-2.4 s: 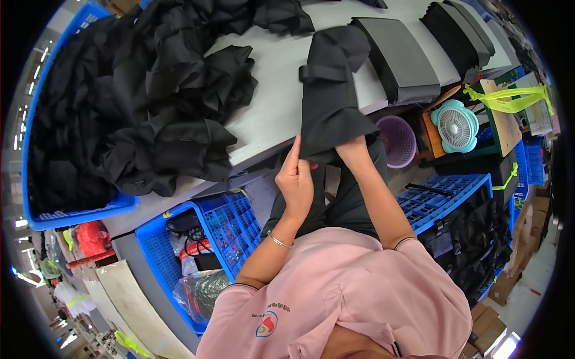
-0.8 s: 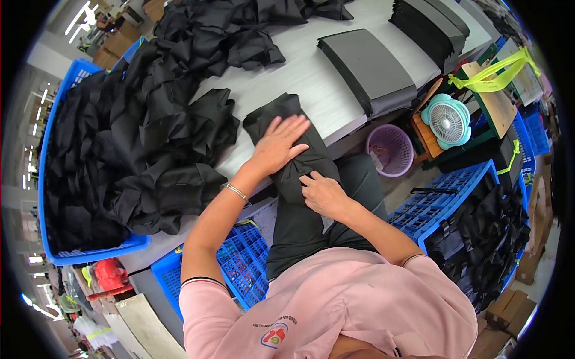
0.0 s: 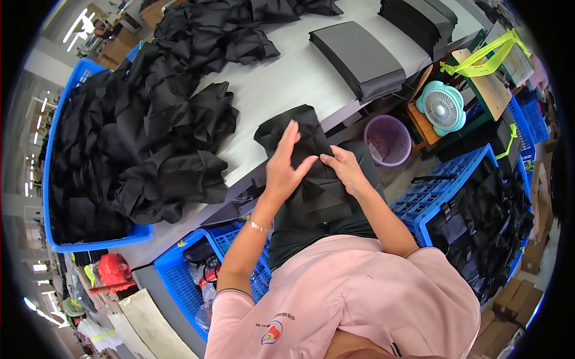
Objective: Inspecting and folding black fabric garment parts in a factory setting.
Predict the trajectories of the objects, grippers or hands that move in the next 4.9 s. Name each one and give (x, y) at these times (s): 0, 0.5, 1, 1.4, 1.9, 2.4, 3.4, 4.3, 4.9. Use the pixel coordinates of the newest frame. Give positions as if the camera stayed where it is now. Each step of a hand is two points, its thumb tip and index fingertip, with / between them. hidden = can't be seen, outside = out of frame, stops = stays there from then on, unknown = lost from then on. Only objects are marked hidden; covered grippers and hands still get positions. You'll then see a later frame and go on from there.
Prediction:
black fabric pouch piece: (305, 162) (318, 173) (327, 183) (329, 186) (419, 167) hidden hidden hidden hidden
black fabric pouch piece: (189, 178) (189, 178) (189, 178) (189, 178) (189, 178) (189, 178) (187, 174) (283, 117) (314, 145)
left hand: (313, 162)/(292, 129) (307, 191)/(307, 180) (296, 181)/(310, 180) (292, 181)/(311, 178) (347, 190)/(353, 175) (320, 195)/(326, 189) (208, 185)/(203, 182) (290, 135)/(288, 124) (358, 204)/(354, 200)
right hand: (322, 158)/(317, 153) (344, 173)/(337, 166) (375, 209)/(371, 190) (366, 198)/(378, 193) (423, 210)/(423, 201) (459, 280)/(461, 283) (286, 201)/(278, 198) (317, 141)/(310, 131) (316, 149)/(311, 144)

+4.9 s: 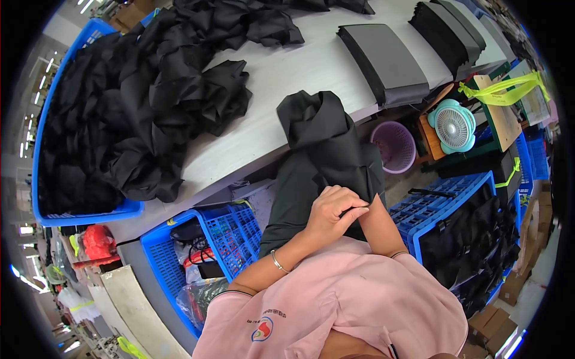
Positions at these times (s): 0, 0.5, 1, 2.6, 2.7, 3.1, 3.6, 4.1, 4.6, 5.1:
black fabric pouch piece: (331, 144) (355, 163) (363, 172) (329, 199) (328, 202) (315, 201) (282, 204) (292, 184) (295, 185) (278, 113)
left hand: (363, 210)/(360, 206) (334, 154)/(332, 154) (316, 155)/(296, 131) (312, 178)/(322, 179) (317, 187)/(328, 187) (316, 169)/(323, 156) (295, 148)/(290, 134) (313, 192)/(313, 168) (323, 188)/(321, 165) (264, 147)/(273, 136)
right hand: (329, 147)/(324, 141) (338, 157)/(337, 141) (325, 154)/(321, 135) (329, 157)/(325, 159) (321, 161)/(318, 163) (292, 210)/(291, 213) (324, 179)/(328, 183) (344, 134)/(338, 128) (328, 155)/(333, 139) (338, 89)/(338, 86)

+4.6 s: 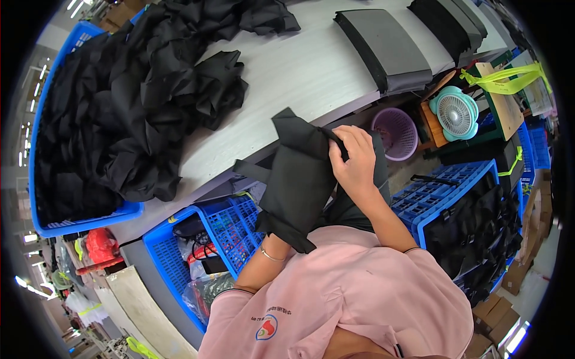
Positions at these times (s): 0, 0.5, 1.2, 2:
black fabric pouch piece: (296, 180) (279, 106) (312, 65) (319, 64)
left hand: (325, 180)/(323, 156) (263, 139)/(271, 127) (291, 85)/(283, 83) (304, 89)/(296, 77)
right hand: (329, 145)/(335, 129) (338, 76)/(337, 73) (315, 91)/(310, 88) (333, 91)/(330, 87)

